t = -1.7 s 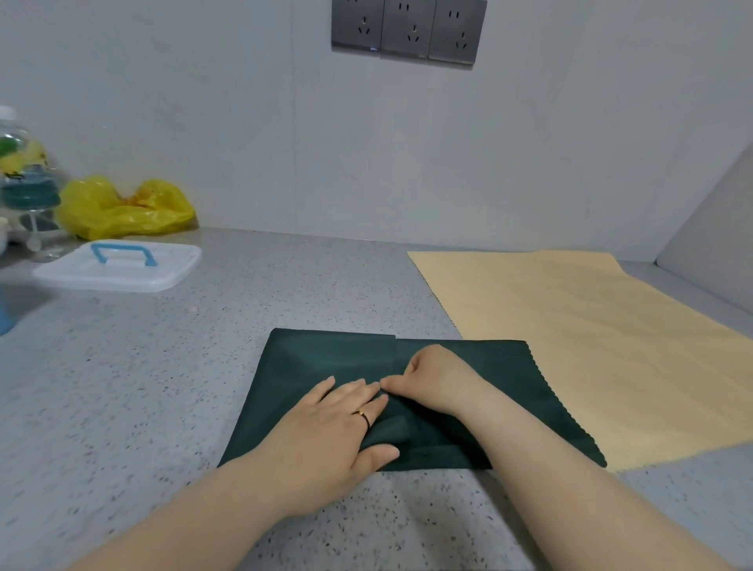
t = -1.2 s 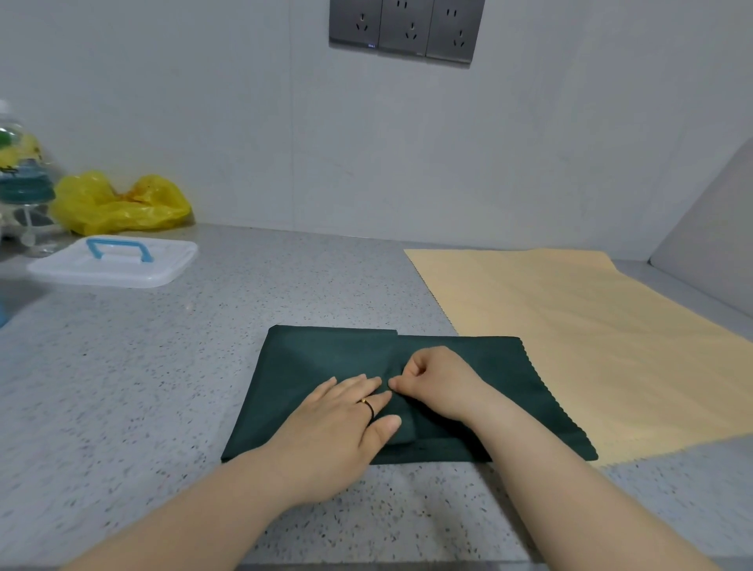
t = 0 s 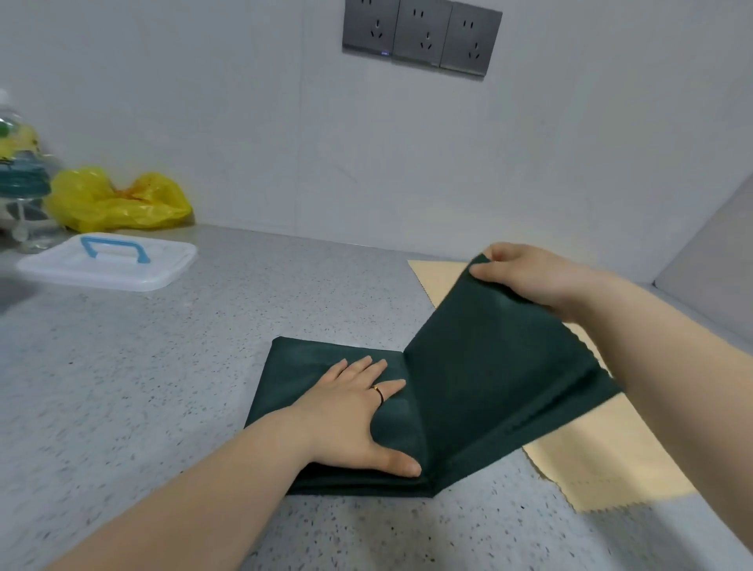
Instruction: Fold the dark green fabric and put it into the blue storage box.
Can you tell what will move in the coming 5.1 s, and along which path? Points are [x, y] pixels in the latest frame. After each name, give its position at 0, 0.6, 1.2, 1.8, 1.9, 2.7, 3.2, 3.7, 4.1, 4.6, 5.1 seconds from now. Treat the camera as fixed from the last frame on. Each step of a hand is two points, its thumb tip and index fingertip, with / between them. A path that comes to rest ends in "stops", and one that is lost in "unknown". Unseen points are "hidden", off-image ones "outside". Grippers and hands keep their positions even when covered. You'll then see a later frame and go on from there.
dark green fabric: [424, 394] [321, 415] [330, 408] [348, 412] [340, 413] [338, 405] [330, 405] [334, 424] [372, 477] [365, 492] [365, 510]
left hand: [418, 460]/[408, 365] [233, 359]/[253, 322] [250, 362]/[269, 348] [345, 368]/[339, 332] [329, 365]/[322, 328] [360, 387]/[371, 352] [295, 399]/[294, 352] [330, 419]/[289, 411] [344, 484]/[359, 450] outside/[323, 457] outside/[277, 520]
right hand: [467, 269]/[475, 280] [288, 336]/[290, 339] [359, 367]/[360, 343] [361, 369]/[364, 340] [362, 370]/[365, 340] [369, 401]/[360, 365] [368, 398]/[360, 365] [358, 464]/[360, 447] [435, 500]/[431, 425] outside/[411, 472] [460, 548]/[438, 540]

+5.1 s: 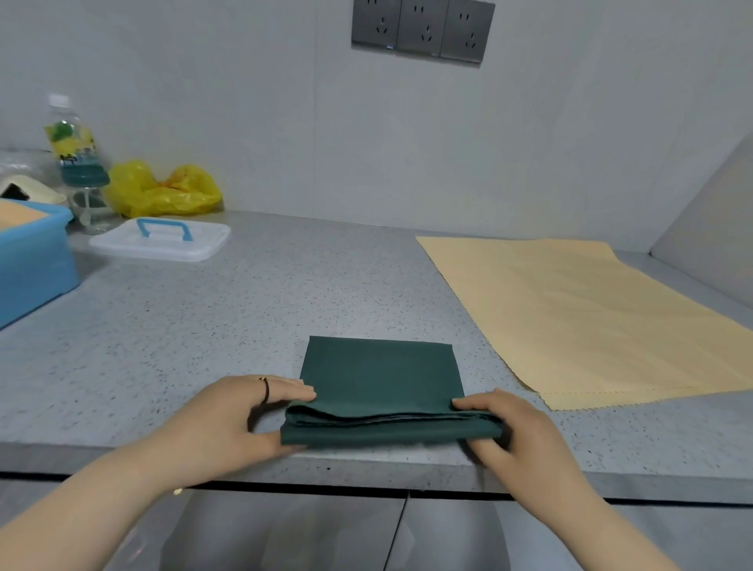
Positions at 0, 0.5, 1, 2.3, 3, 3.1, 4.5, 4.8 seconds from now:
dark green fabric: [384, 394] [378, 355] [381, 361] [367, 368] [310, 307] [258, 288] outside outside
left hand: [303, 439]/[321, 394] [319, 341]/[302, 363] [347, 328]/[356, 296] [362, 354]/[359, 331] [293, 298]/[277, 301] [239, 267]/[220, 282] outside outside
right hand: [455, 425]/[438, 411] [437, 350]/[447, 362] [435, 355]/[445, 357] [402, 355]/[413, 321] [369, 283]/[359, 287] [324, 259]/[316, 264] [3, 193]/outside [6, 189]/outside

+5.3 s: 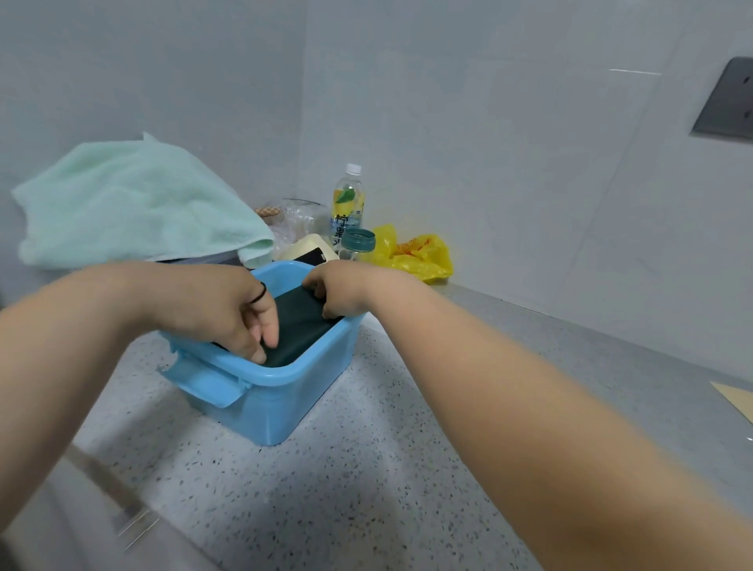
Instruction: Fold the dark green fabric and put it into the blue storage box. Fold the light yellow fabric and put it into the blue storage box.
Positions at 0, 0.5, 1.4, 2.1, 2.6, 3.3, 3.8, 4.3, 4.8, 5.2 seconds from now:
dark green fabric: [294, 324] [295, 335] [307, 284] stops
light yellow fabric: [739, 399] [739, 399] [739, 399] outside outside outside outside outside outside [720, 505]
left hand: [266, 367]/[272, 351] [261, 380]/[265, 367] [589, 456]/[602, 469] [651, 545]/[653, 531] outside [732, 567]/[704, 549] outside outside [509, 415]/[503, 438] [494, 396]/[492, 411]
right hand: [329, 305]/[308, 296] [315, 321]/[300, 301] [665, 449]/[623, 420] outside outside outside outside unknown

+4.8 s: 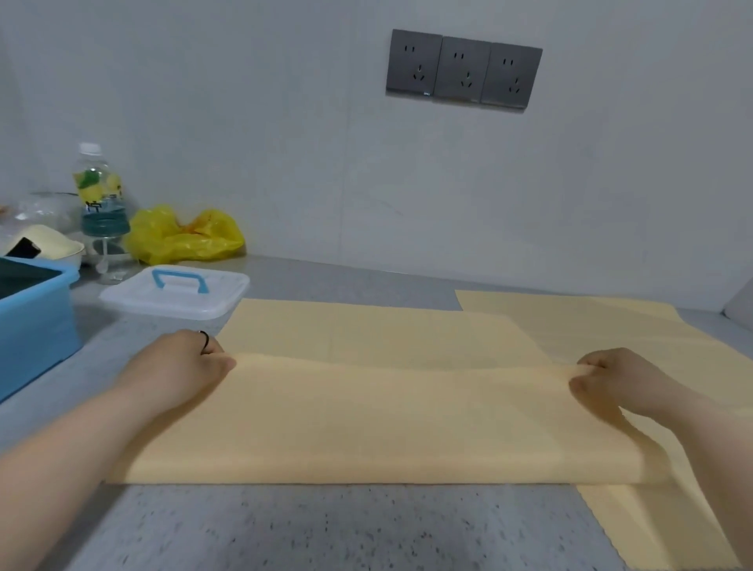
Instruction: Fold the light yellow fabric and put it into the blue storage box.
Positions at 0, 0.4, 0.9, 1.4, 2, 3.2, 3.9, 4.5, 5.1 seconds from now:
light yellow fabric: [394, 377] [381, 359] [380, 362] [374, 363] [382, 370] [388, 404] [383, 403] stops
left hand: [231, 350]/[219, 371] [237, 340]/[232, 352] [244, 337]/[232, 330] [349, 391]/[336, 358] [306, 390]/[295, 356] [353, 453]/[349, 399] [252, 362]/[257, 355] [245, 361]/[229, 362] [394, 410]/[385, 370]
right hand: [578, 385]/[576, 394] [538, 372]/[550, 380] [538, 371]/[539, 366] [448, 354]/[447, 335] [430, 400]/[445, 368] [420, 373]/[421, 369] [391, 375]/[400, 381] [398, 378]/[404, 383] [400, 376]/[398, 352]

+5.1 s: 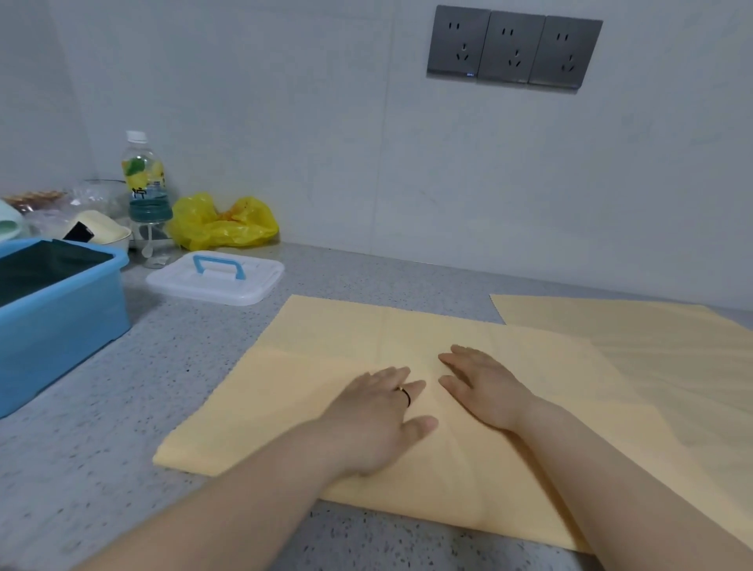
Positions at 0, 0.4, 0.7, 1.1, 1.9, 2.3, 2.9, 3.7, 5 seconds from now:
light yellow fabric: [424, 394] [423, 386] [426, 389] [431, 382] [441, 397] [450, 435] [447, 466] [446, 465] [426, 389]
left hand: [432, 407]/[421, 364] [436, 432]/[427, 380] [437, 432]/[430, 378] [437, 437]/[433, 380] [314, 265]/[311, 265] [255, 334]/[266, 329] [211, 454]/[236, 439] [296, 459]/[320, 427] [366, 321]/[374, 311]
right hand: [436, 371]/[433, 345] [463, 336]/[463, 317] [465, 327]/[471, 308] [470, 316]/[482, 312] [596, 335]/[579, 325] [689, 383]/[664, 377] [705, 550]/[660, 504] outside/[584, 560] [517, 309]/[506, 306]

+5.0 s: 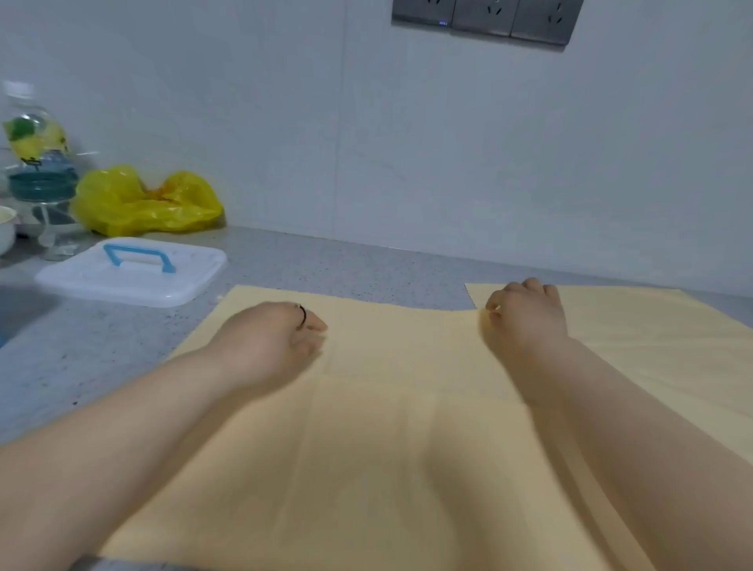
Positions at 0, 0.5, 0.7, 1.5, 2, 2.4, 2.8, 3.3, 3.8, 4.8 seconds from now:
light yellow fabric: [394, 400] [397, 446] [401, 450] [398, 480] [394, 441] [396, 437] [388, 447] [385, 458] [380, 440] [396, 443]
left hand: [319, 326]/[330, 311] outside/[351, 463] [317, 568]/[356, 478] outside [355, 472]/[355, 401] [348, 489]/[332, 414] [323, 476]/[325, 409] [169, 480]/[145, 410] [344, 441]/[342, 381] [292, 326]/[294, 240]
right hand: [497, 304]/[485, 299] [508, 566]/[473, 485] outside outside [471, 401]/[460, 399] [479, 407]/[470, 408] [336, 508]/[336, 440] [583, 521]/[590, 452] [526, 373]/[519, 366] [491, 334]/[514, 341]

